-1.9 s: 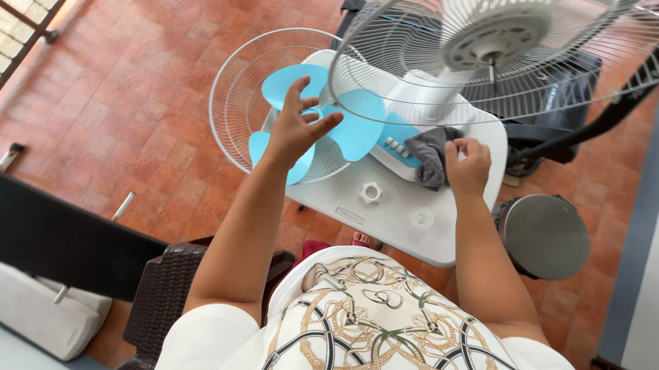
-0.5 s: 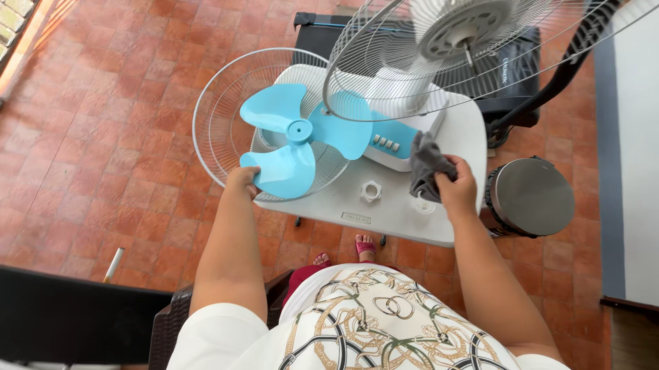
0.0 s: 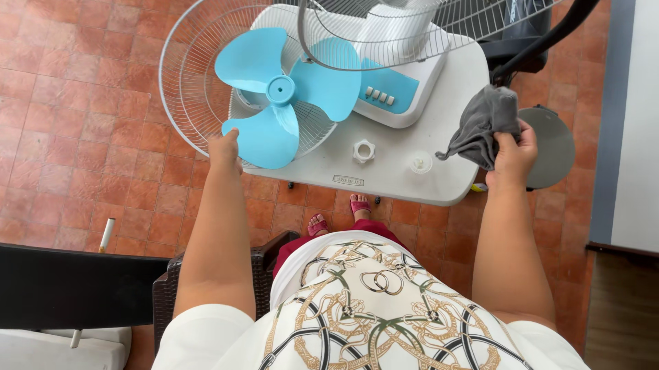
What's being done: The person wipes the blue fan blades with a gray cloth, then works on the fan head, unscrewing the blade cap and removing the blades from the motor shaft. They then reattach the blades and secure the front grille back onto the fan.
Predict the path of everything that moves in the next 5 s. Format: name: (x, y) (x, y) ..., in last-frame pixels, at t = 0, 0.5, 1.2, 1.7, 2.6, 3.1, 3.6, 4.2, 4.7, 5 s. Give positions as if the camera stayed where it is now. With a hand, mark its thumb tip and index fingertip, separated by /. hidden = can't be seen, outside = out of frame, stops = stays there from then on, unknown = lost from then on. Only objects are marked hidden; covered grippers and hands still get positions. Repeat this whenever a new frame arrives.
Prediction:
blue three-blade fan rotor: (280, 90) (294, 84) (281, 97) (292, 86) (296, 101) (269, 113) (249, 115) (261, 125) (238, 116) (237, 114)
gray cloth: (484, 125) (512, 154) (412, 167) (390, 179) (360, 162) (362, 172) (234, 134) (291, 135) (299, 133) (273, 153)
left hand: (236, 128)/(227, 131) (336, 152)/(330, 151) (250, 123)/(238, 124) (258, 136)/(227, 133) (290, 139)/(281, 152) (248, 124)/(266, 119) (236, 142)/(260, 145) (234, 150)/(256, 138) (215, 144)/(224, 127) (206, 140)/(215, 120)
right hand: (498, 129)/(508, 116) (530, 162)/(531, 146) (435, 171)/(422, 155) (413, 174)/(399, 161) (362, 152)/(370, 143) (361, 168)/(367, 150) (257, 160)/(227, 134) (310, 148)/(293, 128) (316, 151)/(290, 142) (298, 162)/(275, 160)

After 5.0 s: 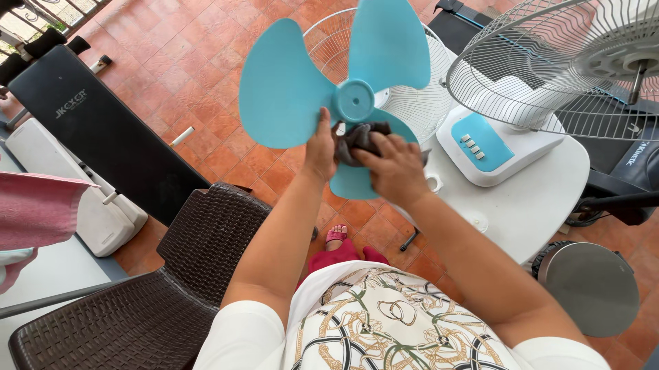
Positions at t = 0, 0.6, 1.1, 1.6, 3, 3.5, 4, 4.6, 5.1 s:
blue three-blade fan rotor: (354, 101) (335, 70) (330, 100) (340, 122) (340, 112) (341, 111) (347, 110) (350, 120) (351, 121)
gray cloth: (362, 143) (402, 147) (389, 137) (364, 83) (376, 31) (374, 88) (338, 100) (301, 66) (295, 28)
left hand: (320, 106)/(332, 98) (302, 86)/(319, 78) (298, 104)/(317, 100) (311, 119)/(326, 123) (313, 110)/(327, 113) (314, 108)/(327, 112) (343, 129)/(341, 115) (342, 139)/(338, 120) (346, 143)/(341, 124)
right hand: (376, 162)/(361, 149) (408, 169)/(391, 157) (399, 156)/(384, 142) (372, 108)/(357, 91) (379, 64)/(380, 29) (374, 116)/(373, 90) (355, 118)/(336, 113) (319, 83)/(302, 71) (314, 60)/(298, 32)

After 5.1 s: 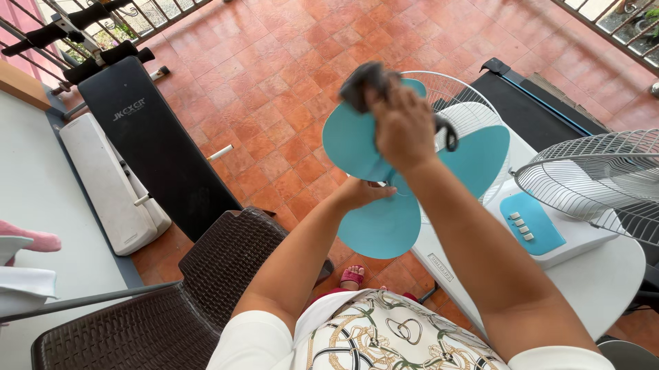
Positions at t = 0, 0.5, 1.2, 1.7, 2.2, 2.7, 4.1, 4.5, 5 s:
blue three-blade fan rotor: (399, 170) (404, 157) (370, 141) (392, 131) (383, 140) (362, 148) (343, 170) (343, 161) (345, 154)
gray cloth: (369, 87) (345, 145) (411, 145) (382, 189) (408, 183) (415, 200) (439, 117) (415, 127) (431, 156)
left hand: (391, 190)/(389, 171) (389, 169)/(387, 148) (363, 155)/(359, 149) (398, 171)/(378, 131) (337, 154)/(315, 152) (355, 140)/(358, 150) (335, 151)/(335, 153) (332, 141)/(332, 142) (327, 136)/(335, 148)
right hand: (380, 116)/(371, 91) (357, 171)/(334, 153) (414, 158)/(405, 137) (378, 159)/(391, 136) (411, 154)/(408, 146) (406, 176)/(413, 172) (441, 91)/(448, 85) (414, 131)/(413, 108) (428, 160)/(432, 135)

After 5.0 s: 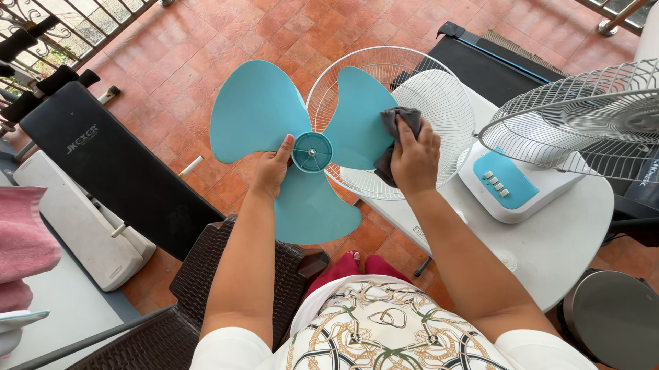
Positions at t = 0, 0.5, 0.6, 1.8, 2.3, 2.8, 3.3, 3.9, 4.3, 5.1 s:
blue three-blade fan rotor: (312, 152) (318, 154) (321, 145) (317, 103) (304, 102) (292, 111) (316, 163) (309, 142) (305, 132) (294, 148)
gray cloth: (397, 139) (416, 158) (403, 162) (389, 153) (391, 147) (382, 159) (403, 114) (345, 161) (346, 169) (372, 148)
left hand: (289, 137)/(301, 147) (296, 139)/(308, 152) (296, 134)/(308, 148) (290, 102)/(311, 103) (278, 109)/(292, 102) (288, 131)/(303, 127) (323, 186)/(317, 149) (310, 121)/(290, 146) (298, 109)/(286, 142) (302, 133)/(272, 151)
right hand: (395, 143)/(394, 118) (420, 162)/(411, 145) (409, 166)/(402, 148) (384, 137)/(381, 123) (395, 133)/(401, 116) (382, 143)/(392, 128) (393, 105)/(394, 88) (343, 173)/(334, 148) (346, 183)/(329, 172) (366, 135)/(363, 118)

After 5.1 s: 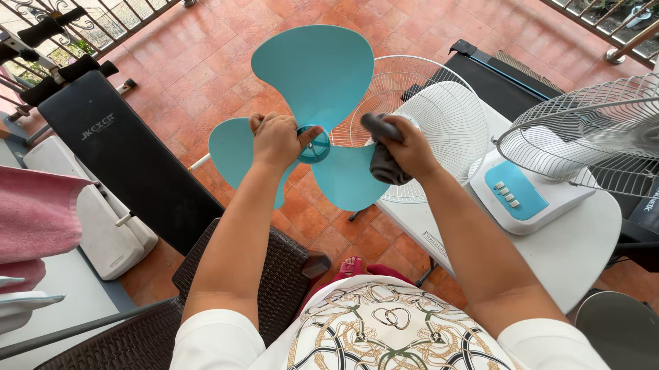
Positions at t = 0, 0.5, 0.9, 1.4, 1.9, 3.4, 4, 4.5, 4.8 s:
blue three-blade fan rotor: (312, 144) (303, 136) (288, 135) (327, 149) (338, 140) (390, 164) (417, 178) stops
gray cloth: (387, 150) (391, 137) (349, 196) (397, 175) (435, 168) (431, 195) stops
white round blade cap: (508, 277) (508, 277) (508, 277) (508, 277) (508, 277) (508, 277) (517, 289) (490, 270) (512, 288)
left hand: (322, 130)/(291, 145) (306, 118)/(288, 145) (272, 117)/(282, 144) (311, 134)/(310, 156) (319, 127)/(315, 141) (367, 159)/(351, 164) (380, 185)/(361, 165) (402, 191)/(392, 170) (399, 192)/(393, 183)
right hand: (382, 137)/(381, 121) (387, 137)/(389, 116) (352, 200)/(351, 181) (407, 155)/(414, 151) (431, 161)/(452, 142) (455, 261)/(458, 260) (475, 281)/(508, 285) (483, 265)/(479, 275) (452, 248)/(464, 245)

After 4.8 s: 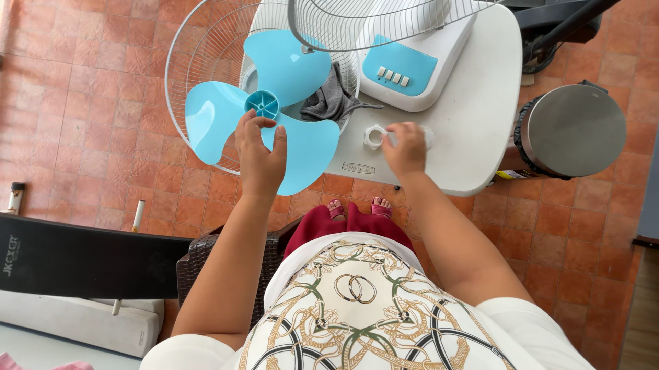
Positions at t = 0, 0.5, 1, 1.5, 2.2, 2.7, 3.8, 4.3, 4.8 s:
white notched ring nut: (376, 136) (427, 103) (620, 21) (540, 39) (505, 0) outside outside outside outside
gray-rimmed rear fan grille: (386, 15) (386, 15) (386, 15) (386, 15) outside outside outside outside outside
left hand: (281, 128)/(272, 122) (272, 119)/(260, 128) (460, 122)/(458, 102) outside outside outside outside outside outside
right hand: (384, 135)/(392, 126) (400, 100)/(425, 85) (525, 38)/(553, 7) outside outside outside outside outside outside

